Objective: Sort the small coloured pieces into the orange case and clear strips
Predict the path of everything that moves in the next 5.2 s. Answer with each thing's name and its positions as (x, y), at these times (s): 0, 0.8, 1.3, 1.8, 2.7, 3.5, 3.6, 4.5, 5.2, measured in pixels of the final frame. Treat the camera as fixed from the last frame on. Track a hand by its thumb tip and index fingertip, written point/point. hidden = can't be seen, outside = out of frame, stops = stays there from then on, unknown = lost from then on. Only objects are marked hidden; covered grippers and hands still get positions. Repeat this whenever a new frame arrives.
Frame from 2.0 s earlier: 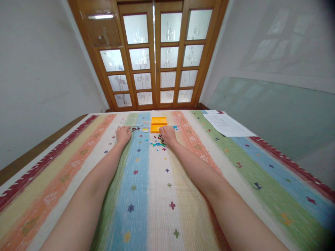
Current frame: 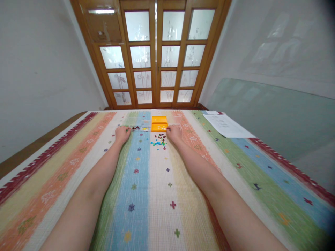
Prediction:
left hand: (130, 130)/(131, 130) (144, 133)/(146, 130) (170, 148)/(168, 136) (159, 141)/(162, 135) (157, 147)/(161, 142) (149, 134)/(151, 130) (146, 133)/(148, 128) (162, 148)/(166, 146) (161, 146)/(165, 144)
right hand: (168, 129)/(167, 130) (169, 129)/(167, 127) (170, 128)/(168, 127) (167, 133)/(165, 134) (165, 138)/(163, 140) (165, 138)/(163, 140) (164, 138)/(163, 140) (167, 134)/(165, 136) (167, 135)/(165, 136)

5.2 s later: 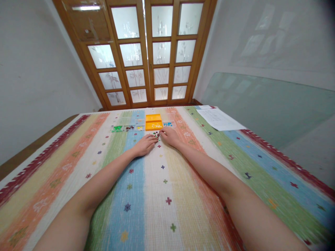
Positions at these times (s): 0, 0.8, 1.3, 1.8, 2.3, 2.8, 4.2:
left hand: (156, 144)/(160, 142) (154, 142)/(159, 141) (139, 129)/(143, 127) (143, 133)/(145, 130) (144, 136)/(147, 135) (144, 136)/(147, 136) (150, 141)/(151, 141)
right hand: (162, 132)/(159, 134) (161, 132)/(159, 134) (160, 134)/(159, 136) (157, 137)/(154, 136) (155, 139)/(151, 138) (154, 141)/(151, 142) (159, 132)/(156, 130)

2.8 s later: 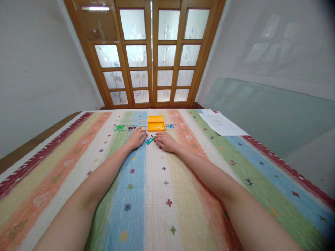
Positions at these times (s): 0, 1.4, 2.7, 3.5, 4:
left hand: (146, 137)/(149, 137) (151, 141)/(153, 142) (120, 125)/(121, 124) (133, 130)/(135, 129) (140, 134)/(142, 135)
right hand: (156, 142)/(152, 143) (162, 133)/(158, 132) (169, 128)/(166, 128) (165, 131)/(164, 129) (146, 154)/(140, 148)

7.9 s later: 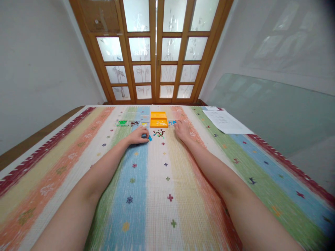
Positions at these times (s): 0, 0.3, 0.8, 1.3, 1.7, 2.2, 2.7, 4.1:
small green piece: hidden hidden (142, 129) (126, 122) (124, 122) hidden hidden hidden
left hand: (148, 141)/(147, 140) (149, 140)/(149, 140) (144, 131)/(144, 130) (127, 122)/(128, 120) (124, 123)/(124, 119) (124, 123)/(123, 118) (130, 123)/(130, 119) (153, 135)/(156, 133)
right hand: (176, 124)/(174, 123) (174, 125)/(172, 123) (169, 126)/(167, 123) (168, 127)/(166, 125) (154, 138)/(150, 136) (148, 140)/(144, 138) (149, 139)/(145, 137) (168, 123)/(167, 121)

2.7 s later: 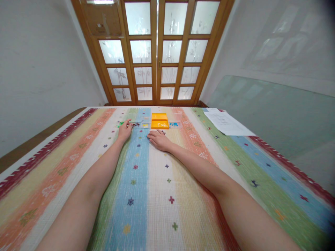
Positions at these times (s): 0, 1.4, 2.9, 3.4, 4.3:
left hand: (131, 125)/(131, 120) (154, 137)/(157, 134) (154, 129)/(158, 129) (134, 122)/(137, 123) (140, 123)/(142, 124)
right hand: (150, 141)/(146, 138) (169, 125)/(168, 122) (164, 128)/(162, 127) (153, 139)/(150, 135) (153, 135)/(148, 130)

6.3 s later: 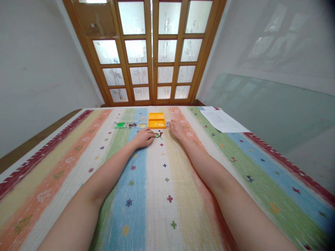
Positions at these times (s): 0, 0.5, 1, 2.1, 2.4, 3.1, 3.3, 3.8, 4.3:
left hand: (154, 138)/(157, 140) (152, 131)/(155, 134) (144, 124)/(147, 123) (119, 116)/(122, 118) (118, 118)/(120, 120) (126, 123)/(128, 121) stops
right hand: (170, 122)/(169, 123) (167, 123)/(165, 123) (167, 124)/(164, 124) (165, 125)/(163, 125) (163, 129)/(161, 131) (161, 136)/(158, 136) (159, 137)/(157, 136) (157, 136)/(156, 136) (155, 137)/(155, 137)

